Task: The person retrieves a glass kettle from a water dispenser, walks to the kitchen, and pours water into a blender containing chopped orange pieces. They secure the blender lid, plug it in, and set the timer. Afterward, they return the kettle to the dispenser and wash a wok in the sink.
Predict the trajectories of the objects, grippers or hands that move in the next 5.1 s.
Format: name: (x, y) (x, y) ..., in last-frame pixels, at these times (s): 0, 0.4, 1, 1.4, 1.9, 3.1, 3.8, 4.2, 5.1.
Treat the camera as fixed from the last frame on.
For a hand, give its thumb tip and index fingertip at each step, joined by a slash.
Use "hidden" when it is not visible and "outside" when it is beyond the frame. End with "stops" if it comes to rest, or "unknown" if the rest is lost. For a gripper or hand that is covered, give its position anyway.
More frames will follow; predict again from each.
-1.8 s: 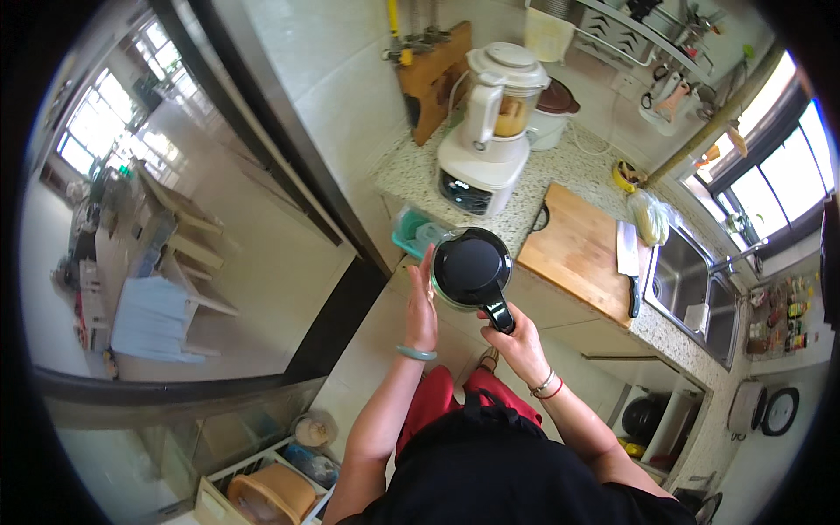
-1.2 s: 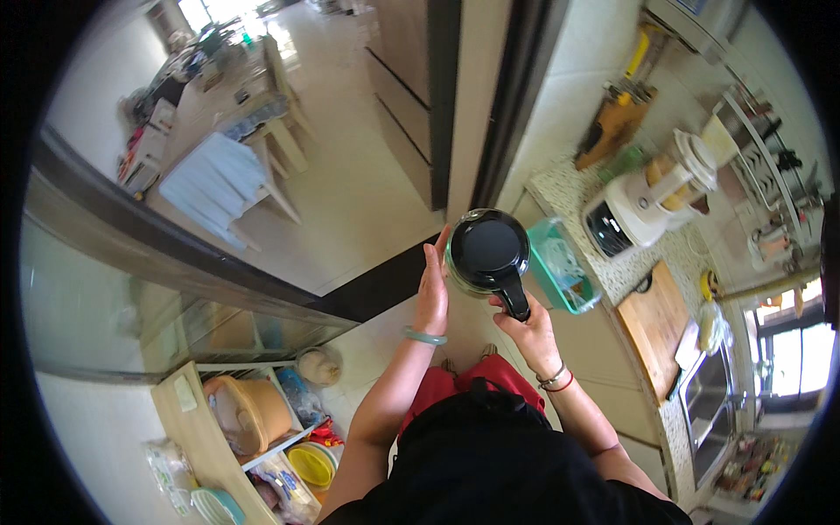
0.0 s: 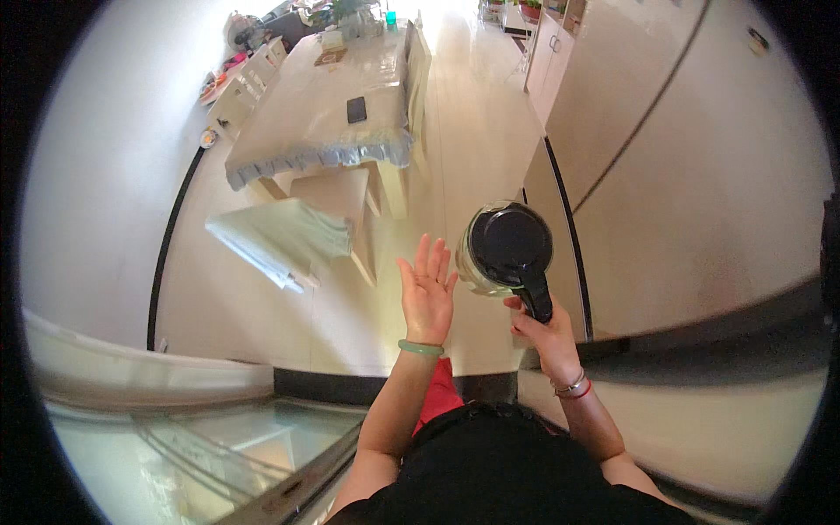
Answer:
glass kettle with black lid: (505, 249) (479, 98) (480, 29) (480, 10) outside outside outside stops
left hand: (397, 256)/(427, 235) (411, 95)/(434, 95) (437, 31)/(451, 32) (445, 10)/(454, 12) outside outside outside unknown
right hand: (514, 315)/(516, 302) (482, 134)/(483, 132) (484, 44)/(485, 44) (486, 19)/(486, 20) outside outside outside outside outside

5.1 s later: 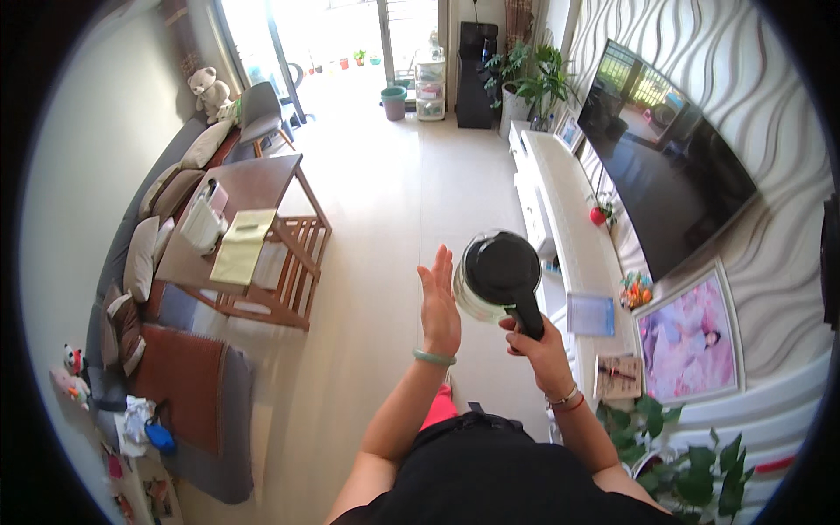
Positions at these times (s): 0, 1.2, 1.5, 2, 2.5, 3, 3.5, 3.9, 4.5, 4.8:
glass kettle with black lid: (497, 274) (465, 62) (470, 48) (474, 41) (474, 44) (472, 50) stops
right hand: (510, 336)/(513, 327) (471, 73)/(472, 73) (472, 58)/(473, 58) (476, 49)/(477, 49) (475, 51)/(476, 51) (471, 58)/(472, 57) (468, 59)/(469, 58) (467, 60)/(468, 59) (469, 55)/(473, 58) (491, 46)/(484, 49)

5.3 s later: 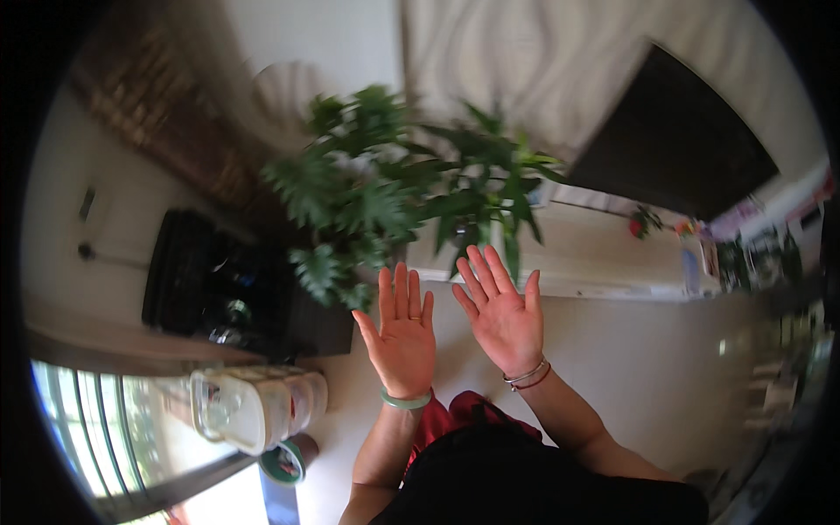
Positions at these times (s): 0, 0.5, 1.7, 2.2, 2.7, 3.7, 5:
left hand: (356, 312)/(388, 269) (700, 323)/(713, 315) (790, 335)/(791, 343) (801, 331)/(801, 339) (804, 343)/(804, 350) unknown
right hand: (543, 271)/(490, 247) (732, 412)/(735, 375) (785, 403)/(787, 388) (799, 385)/(801, 373) unknown

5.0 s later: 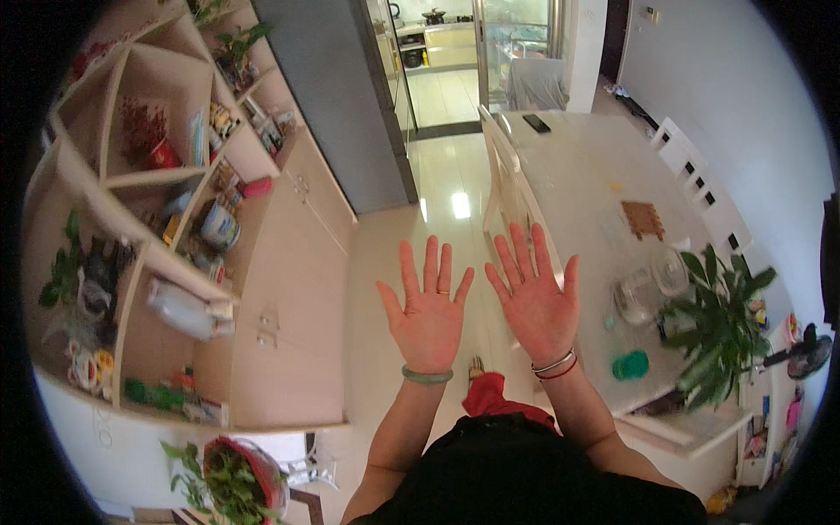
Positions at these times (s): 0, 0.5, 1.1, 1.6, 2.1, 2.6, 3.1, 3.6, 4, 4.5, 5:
left hand: (377, 281)/(405, 240) (355, 125)/(371, 110) (405, 57)/(419, 51) (419, 42)/(430, 37) (416, 30)/(424, 26) (418, 22)/(423, 19) (412, 19)/(416, 17) unknown
right hand: (578, 254)/(534, 224) (466, 100)/(439, 93) (478, 55)/(467, 49) (472, 40)/(462, 36) (459, 25)/(450, 23) (452, 17)/(443, 16) (441, 13)/(434, 14) (442, 11)/(436, 12) stops

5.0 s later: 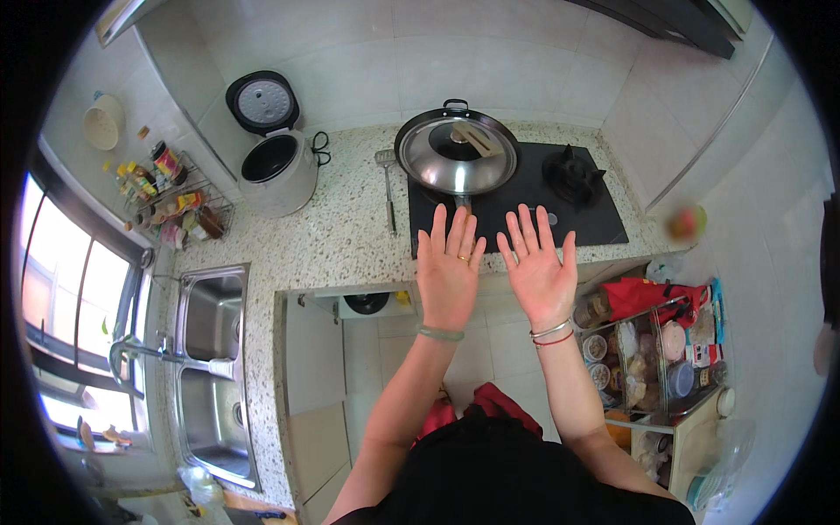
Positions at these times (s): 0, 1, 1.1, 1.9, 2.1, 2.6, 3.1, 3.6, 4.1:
steel and glass wok lid: (457, 154) (455, 149) (454, 149) (421, 140) (358, 164) (278, 277) (269, 274) (268, 267) (268, 267)
left hand: (421, 233)/(444, 207) (453, 145)/(464, 143) (455, 146)/(465, 143) (439, 143)/(431, 133) (379, 165)/(368, 155) (289, 274)/(281, 268) (274, 277)/(270, 271) (270, 274)/(268, 267) (247, 271)/(249, 267)
right hand: (573, 232)/(539, 206) (497, 151)/(482, 149) (497, 151)/(482, 149) (464, 148)/(448, 140) (409, 163)/(390, 156) (308, 265)/(295, 264) (289, 272)/(283, 269) (284, 268)/(279, 263) (319, 217)/(311, 232)

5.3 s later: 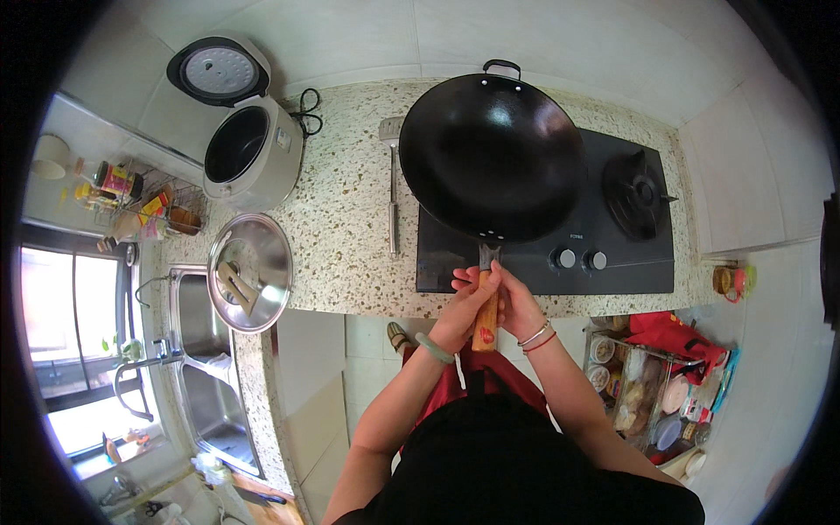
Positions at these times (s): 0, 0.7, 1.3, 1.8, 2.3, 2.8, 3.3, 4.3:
black wok with wooden handle: (491, 157) (432, 165) (238, 352) (221, 424) (222, 412) (228, 407) (234, 404) (215, 417)
left hand: (490, 275)/(501, 288) (479, 324)/(478, 328) (333, 448)/(337, 443) (290, 462)/(291, 459) (274, 441)/(276, 439) (268, 436)/(271, 432) (277, 434)/(283, 433) (219, 424)/(225, 420)
right hand: (497, 261)/(469, 272) (457, 297)/(436, 310) (307, 441)/(310, 448) (275, 465)/(282, 472) (261, 445)/(272, 450) (267, 439)/(279, 440) (267, 445)/(285, 433) (166, 338)/(177, 341)

